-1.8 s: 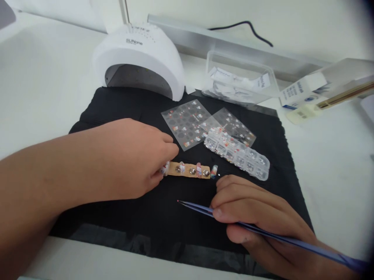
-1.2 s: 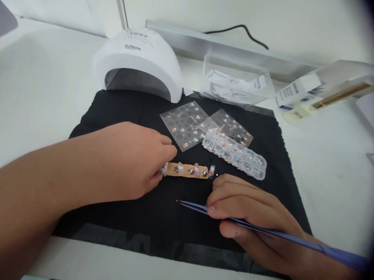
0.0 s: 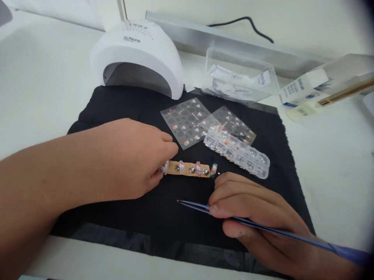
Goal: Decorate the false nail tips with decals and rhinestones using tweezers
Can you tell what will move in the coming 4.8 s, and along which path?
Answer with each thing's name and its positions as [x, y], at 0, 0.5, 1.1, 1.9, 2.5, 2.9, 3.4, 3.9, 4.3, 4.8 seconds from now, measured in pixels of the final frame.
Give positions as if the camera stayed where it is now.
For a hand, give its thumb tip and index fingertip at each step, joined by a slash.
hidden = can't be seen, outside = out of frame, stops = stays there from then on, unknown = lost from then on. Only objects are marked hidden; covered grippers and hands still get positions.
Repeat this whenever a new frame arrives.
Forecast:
blue tweezers: [269, 229] [308, 236] [344, 224] [335, 227] [339, 226] [329, 227] [331, 227] [368, 175] [363, 173] [373, 175]
tan holder strip with false nail tips: [184, 169] [182, 175] [183, 181] [197, 186] [195, 179] [208, 184] [207, 184] [196, 180] [197, 181] [194, 180]
tiny rhinestone: [178, 201] [199, 199] [211, 186] hidden hidden hidden hidden hidden hidden hidden
left hand: [157, 168]/[157, 167] [156, 173]/[156, 175] [172, 185]/[173, 182] [190, 185]/[200, 187] [184, 186]/[195, 202] [182, 179]/[198, 194] [184, 180]/[203, 196] [182, 188]/[201, 201] [181, 187]/[199, 201] [193, 185]/[193, 196]
right hand: [225, 230]/[211, 221] [279, 239]/[253, 224] [287, 219]/[262, 207] [285, 226]/[259, 213] [282, 224]/[255, 214] [277, 225]/[252, 212] [289, 232]/[263, 216] [333, 163]/[312, 160] [325, 162]/[305, 159] [328, 164]/[308, 158]

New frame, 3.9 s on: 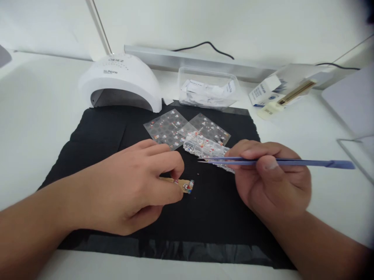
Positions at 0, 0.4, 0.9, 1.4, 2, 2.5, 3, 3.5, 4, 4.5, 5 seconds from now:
blue tweezers: [278, 163] [275, 162] [279, 162] [275, 161] [275, 159] [275, 160] [274, 162] [275, 173] [194, 142] [174, 147] [178, 148]
tan holder strip with false nail tips: [174, 183] [176, 183] [173, 183] [171, 181] [169, 181] [167, 182] [161, 183] [164, 192] [160, 193] stops
left hand: [160, 191]/[177, 200] [160, 190]/[176, 200] [170, 187]/[172, 197] [168, 183]/[172, 193] [174, 186]/[171, 195] [171, 193]/[180, 195] [149, 189]/[155, 174] [135, 189]/[136, 187] [130, 130]/[126, 134] [135, 132]/[130, 135] [135, 132]/[130, 135]
right hand: [260, 156]/[247, 156] [256, 156]/[243, 155] [256, 158]/[244, 155] [252, 157]/[240, 155] [254, 155]/[242, 154] [253, 155]/[242, 153] [254, 156]/[242, 156] [250, 164]/[238, 163] [165, 155]/[162, 162] [152, 153]/[151, 157] [153, 155]/[152, 160]

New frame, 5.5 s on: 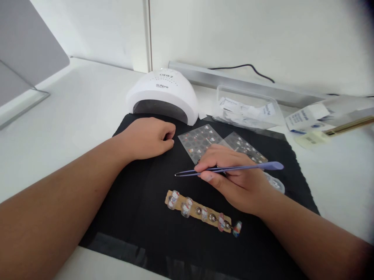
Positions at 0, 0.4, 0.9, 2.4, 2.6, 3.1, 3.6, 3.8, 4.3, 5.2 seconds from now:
blue tweezers: [229, 169] [230, 171] [230, 170] [228, 169] [228, 168] [229, 168] [242, 169] [273, 182] hidden [354, 250]
tiny rhinestone: [175, 175] [175, 175] [175, 175] [175, 175] [175, 175] [176, 174] [179, 174] [182, 181] [231, 222] [221, 211]
left hand: [170, 142]/[164, 143] [170, 142]/[164, 143] [170, 142]/[164, 143] [170, 143]/[164, 143] [170, 143]/[164, 143] [170, 143]/[164, 143] [171, 142]/[165, 143] [171, 143]/[164, 144] [170, 142]/[164, 143] [193, 214]/[196, 209]
right hand: [198, 170]/[196, 174] [199, 171]/[197, 176] [199, 172]/[195, 176] [199, 170]/[196, 173] [198, 170]/[196, 174] [199, 169]/[196, 173] [210, 168]/[205, 173] [233, 177]/[223, 184] [337, 252]/[303, 240] [283, 234]/[280, 231]

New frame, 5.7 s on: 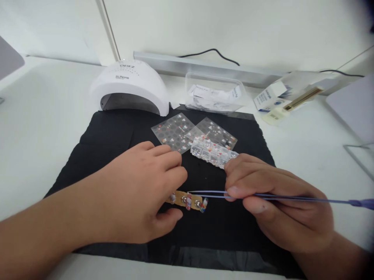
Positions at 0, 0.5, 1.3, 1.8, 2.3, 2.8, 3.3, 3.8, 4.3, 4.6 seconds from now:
blue tweezers: [279, 198] [283, 188] [282, 188] [282, 190] [286, 191] [337, 215] [296, 232] [277, 216] [280, 218] [277, 215]
tan holder strip with false nail tips: [174, 198] [183, 201] [183, 201] [194, 206] [193, 204] [175, 196] [168, 181] stops
tiny rhinestone: [189, 192] hidden hidden hidden hidden [197, 212] stops
left hand: [175, 202]/[171, 193] [187, 206]/[175, 202] [184, 204]/[179, 199] [180, 206]/[183, 208] [180, 204]/[185, 206] [172, 203]/[178, 192] [159, 185]/[160, 185] stops
right hand: [236, 200]/[227, 200] [239, 194]/[229, 198] [237, 195]/[227, 199] [235, 197]/[228, 199] [237, 198]/[231, 200] [284, 238]/[256, 228] [255, 246]/[238, 242] [237, 227]/[227, 223] [233, 225]/[225, 225] [232, 225]/[227, 225]

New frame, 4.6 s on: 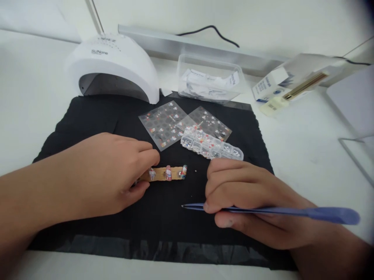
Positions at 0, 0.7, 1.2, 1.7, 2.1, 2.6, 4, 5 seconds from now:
blue tweezers: [266, 211] [263, 207] [266, 209] [268, 210] [264, 206] [279, 201] [270, 173] [284, 159]
tan holder strip with false nail tips: [154, 174] [153, 174] [153, 175] [154, 174] [154, 175] [155, 175] [169, 192] [176, 192]
left hand: [144, 176]/[143, 176] [145, 175]/[144, 175] [144, 176]/[145, 175] [145, 175]/[146, 175] [143, 172]/[145, 175] [144, 177]/[146, 177] [150, 199]/[181, 197] [152, 197]/[176, 196]
right hand: [215, 222]/[211, 220] [215, 220]/[211, 219] [216, 219]/[210, 218] [218, 223]/[213, 220] [215, 217]/[211, 217] [226, 215]/[218, 215] [225, 179]/[216, 183] [249, 168]/[235, 161]

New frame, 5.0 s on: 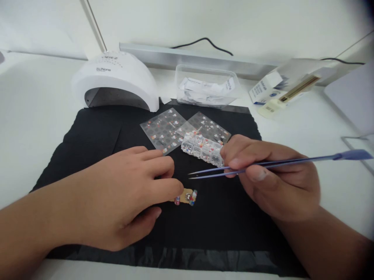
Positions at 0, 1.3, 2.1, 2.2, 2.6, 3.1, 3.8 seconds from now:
blue tweezers: [278, 163] [302, 158] [252, 176] [253, 172] [250, 168] [264, 162] [273, 156]
tan holder strip with false nail tips: [178, 198] [161, 193] [156, 206] [156, 204] [156, 202] [161, 201] [167, 208]
left hand: [155, 203]/[179, 202] [151, 196]/[172, 190] [137, 204]/[141, 206] [136, 205]/[142, 207] [140, 200]/[146, 203] [149, 202]/[147, 204] [156, 210]/[152, 210]
right hand: [246, 172]/[232, 166] [256, 153]/[245, 151] [227, 183]/[220, 189] [226, 180]/[219, 186] [223, 174]/[220, 179] [226, 172]/[220, 171] [235, 163]/[232, 169]

